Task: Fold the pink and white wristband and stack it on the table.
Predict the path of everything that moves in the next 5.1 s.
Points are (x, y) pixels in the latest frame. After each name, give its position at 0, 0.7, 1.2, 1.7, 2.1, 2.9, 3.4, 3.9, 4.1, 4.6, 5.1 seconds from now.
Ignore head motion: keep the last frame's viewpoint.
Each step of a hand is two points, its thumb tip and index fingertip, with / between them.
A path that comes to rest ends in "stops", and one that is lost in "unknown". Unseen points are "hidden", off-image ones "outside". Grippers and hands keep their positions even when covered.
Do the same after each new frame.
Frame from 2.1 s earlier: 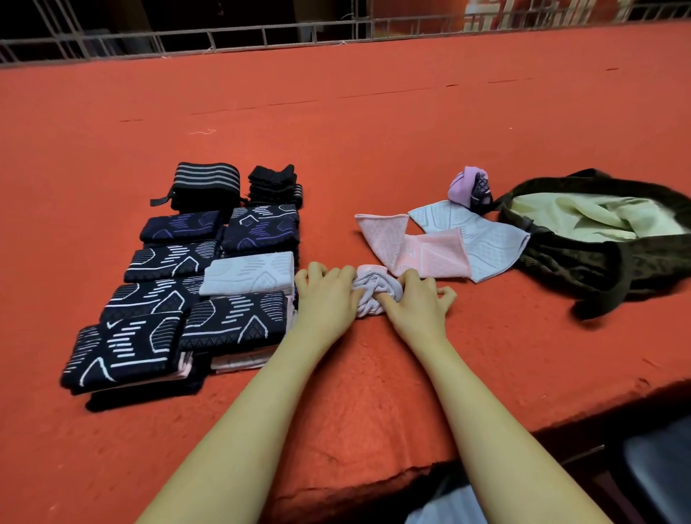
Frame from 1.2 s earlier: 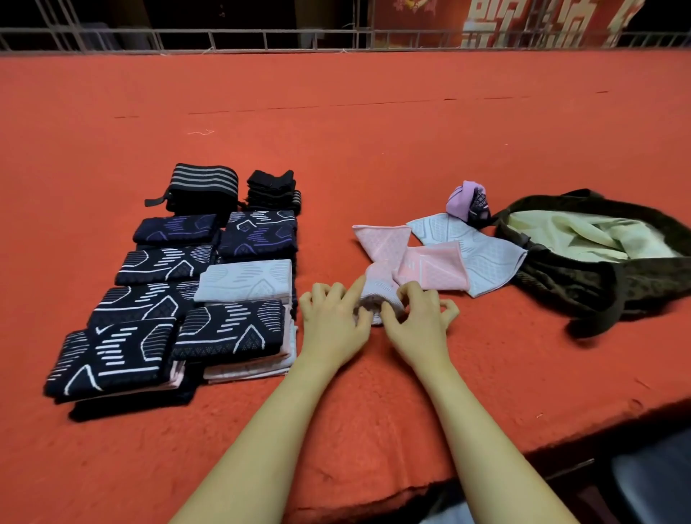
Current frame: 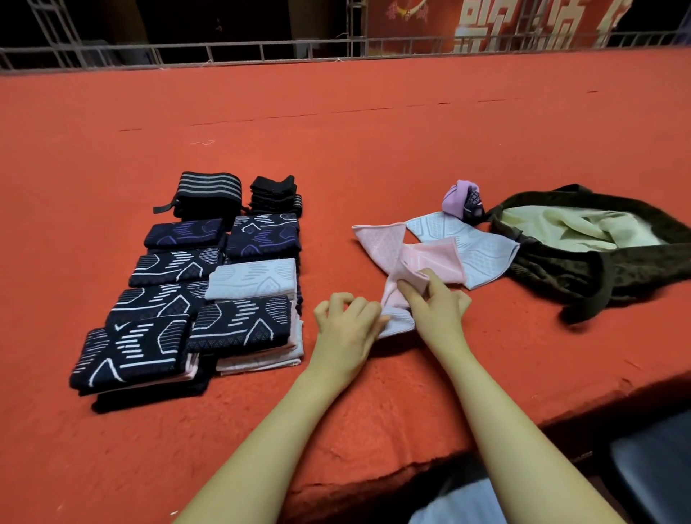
pink and white wristband: (402, 299) (394, 307) (382, 316) (380, 320) (386, 325) (377, 327) (366, 323) (381, 340) (376, 343) (379, 328) (381, 320)
left hand: (384, 314)/(376, 313) (368, 324)/(368, 312) (369, 327)/(368, 315) (365, 328)/(362, 323) (380, 330)/(363, 332) (358, 352)/(357, 349) (361, 358)/(343, 351) (369, 322)/(354, 329) (356, 326)/(347, 343) (335, 301)/(326, 303) (366, 304)/(362, 303)
right hand: (403, 281)/(410, 294) (421, 282)/(428, 291) (378, 303)/(372, 305) (391, 293)/(387, 302) (387, 300)/(381, 307) (386, 294)/(385, 301) (375, 326)/(370, 305) (382, 330)/(390, 334) (382, 330)/(386, 332) (390, 324)/(391, 327) (401, 290)/(396, 297)

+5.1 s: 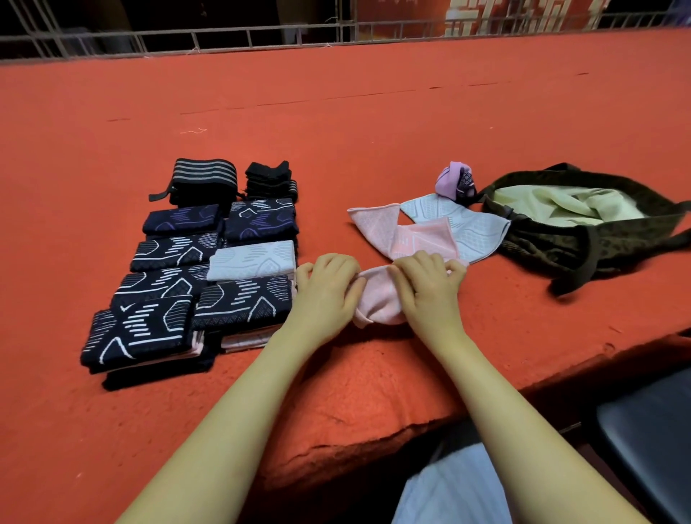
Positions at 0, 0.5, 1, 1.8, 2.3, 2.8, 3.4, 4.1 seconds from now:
pink and white wristband: (379, 294) (386, 270) (380, 267) (377, 273) (375, 277) (369, 285) (391, 288) (396, 271)
left hand: (364, 278)/(360, 279) (356, 284)/(350, 274) (360, 292)/(352, 285) (345, 284)/(345, 280) (358, 283)/(350, 284) (361, 288)/(353, 286) (362, 294)/(360, 292) (355, 283)/(357, 280)
right hand: (398, 264)/(393, 272) (389, 277)/(386, 268) (373, 278)/(372, 275) (395, 258)/(394, 264) (380, 283)/(376, 266) (369, 278)/(358, 271) (392, 274)/(389, 267) (371, 294)/(371, 290)

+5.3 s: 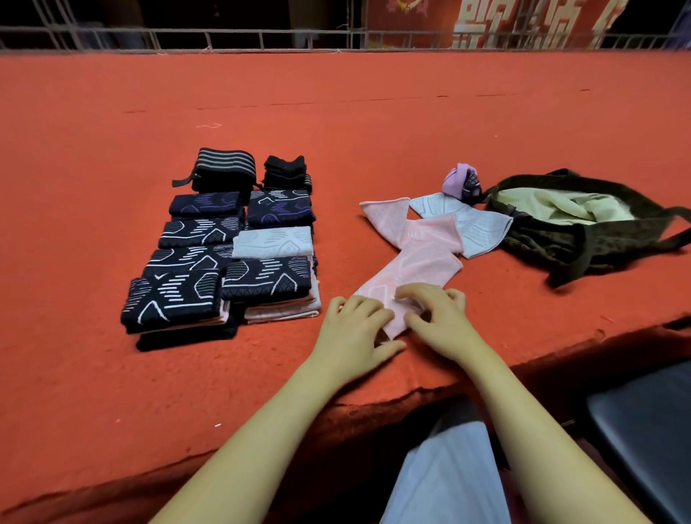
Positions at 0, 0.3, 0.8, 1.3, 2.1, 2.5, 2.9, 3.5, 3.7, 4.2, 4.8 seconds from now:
pink and white wristband: (406, 281) (403, 285) (401, 309) (400, 309) (403, 282) (373, 279) (371, 278) (371, 275) (374, 275) (382, 273) (398, 278)
left hand: (402, 342)/(384, 326) (379, 317)/(378, 308) (380, 303)/(365, 318) (381, 302)/(381, 299) (417, 289)/(415, 264) (362, 263)/(360, 247) (354, 254)/(348, 244) (347, 254)/(352, 245) (363, 239)/(351, 230) (377, 237)/(370, 240) (393, 286)/(398, 261)
right hand: (407, 314)/(390, 298) (393, 321)/(383, 304) (430, 282)/(434, 277) (437, 285)/(451, 280) (438, 272)/(441, 271) (382, 271)/(389, 275) (377, 298)/(386, 263) (390, 278)/(375, 265) (377, 281)/(375, 269) (392, 272)/(380, 271) (423, 280)/(421, 283)

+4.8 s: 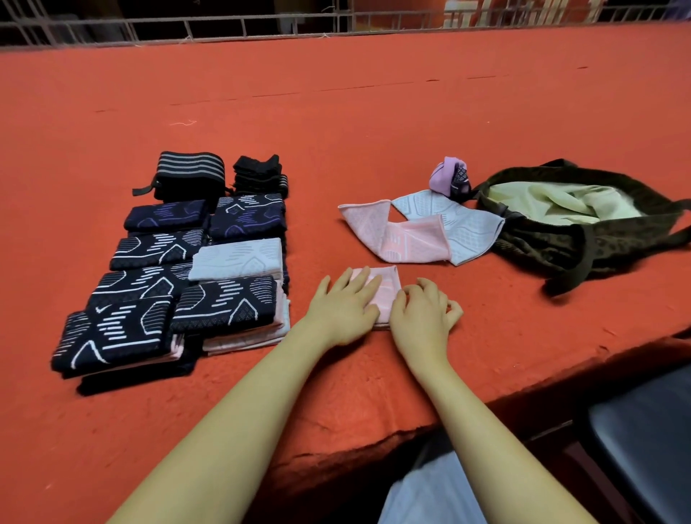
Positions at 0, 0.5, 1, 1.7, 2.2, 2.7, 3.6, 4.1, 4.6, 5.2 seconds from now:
pink and white wristband: (378, 294) (379, 289) (274, 242) (119, 260) (129, 278) (143, 278) stops
pink and white wristband: (394, 236) (394, 236) (394, 236) (394, 236) (394, 236) (394, 236) (394, 236) (398, 234) (387, 274) (390, 288)
left hand: (372, 303)/(378, 273) (367, 286)/(370, 250) (250, 225)/(263, 189) (93, 265)/(96, 262) (109, 274)/(124, 265) (126, 283)/(129, 258) (361, 255)/(362, 235) (361, 249)/(353, 266) (373, 311)/(371, 311) (390, 290)/(387, 265)
right hand: (406, 294)/(404, 297) (386, 291)/(395, 291) (284, 238)/(290, 230) (141, 266)/(151, 260) (142, 286)/(144, 280) (152, 275)/(153, 269) (390, 265)/(400, 248) (394, 257)/(389, 259) (400, 296)/(396, 296) (414, 283)/(416, 261)

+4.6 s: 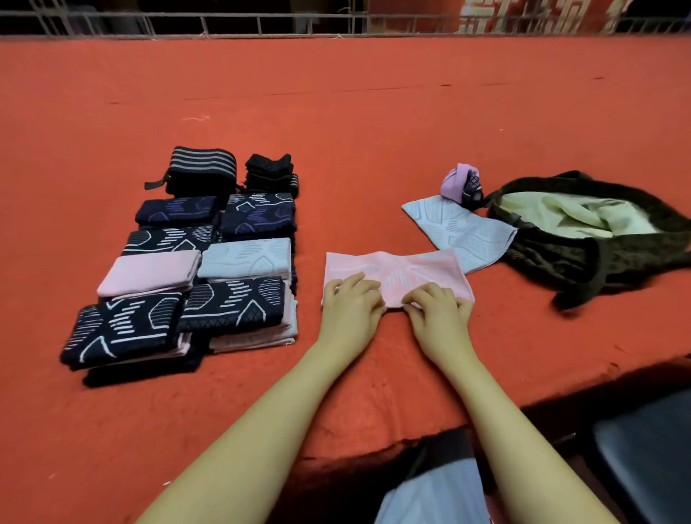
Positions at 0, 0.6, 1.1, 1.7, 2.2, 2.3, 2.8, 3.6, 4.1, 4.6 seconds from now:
pink and white wristband: (396, 280) (398, 294) (395, 294) (386, 293) (364, 288) (366, 290) (366, 288) (401, 285) stops
left hand: (381, 317)/(378, 316) (398, 296)/(396, 271) (400, 296)/(385, 266) (379, 298)/(367, 273) (361, 304)/(347, 298) (358, 309)/(350, 303) (342, 312)/(348, 274) (397, 276)/(397, 266) (390, 289)/(402, 265) (386, 283)/(395, 249)
right hand: (409, 303)/(403, 303) (423, 290)/(425, 268) (442, 300)/(471, 299) (431, 287)/(431, 279) (370, 296)/(386, 309) (373, 297)/(377, 305) (375, 293)/(374, 265) (430, 279)/(422, 278) (418, 297)/(425, 297) (407, 294)/(413, 293)

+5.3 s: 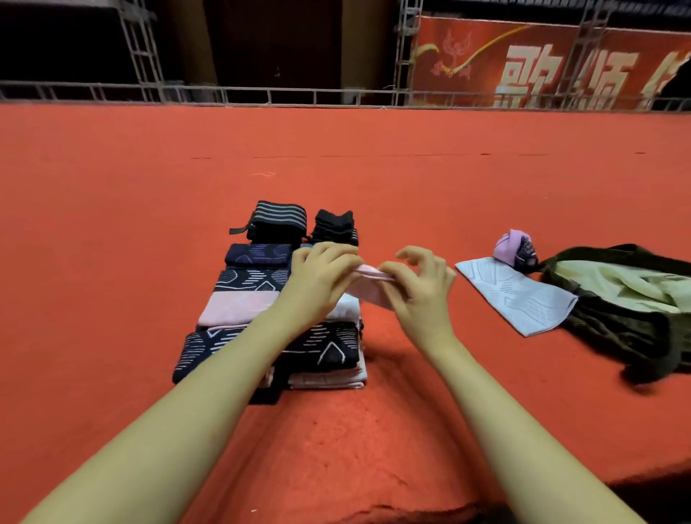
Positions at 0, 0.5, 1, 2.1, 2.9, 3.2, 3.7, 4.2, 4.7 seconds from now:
pink and white wristband: (370, 285) (266, 262) (242, 269) (253, 278) stops
pale blue-white patterned wristband: (518, 295) (518, 295) (518, 295) (518, 295) (518, 295) (518, 295) (503, 295) (440, 312) (442, 338)
left hand: (357, 272)/(360, 267) (248, 257)/(247, 258) (232, 274)/(228, 277) (243, 284)/(247, 270) (433, 306)/(431, 289) (479, 318)/(480, 298) (483, 301)/(485, 292) (462, 325)/(449, 331) (428, 331)/(415, 315)
right hand: (378, 274)/(379, 268) (273, 255)/(279, 246) (247, 277)/(250, 257) (262, 282)/(260, 270) (449, 317)/(443, 308) (497, 322)/(507, 311) (501, 300)/(497, 306) (482, 322)/(473, 324) (501, 349)/(520, 337)

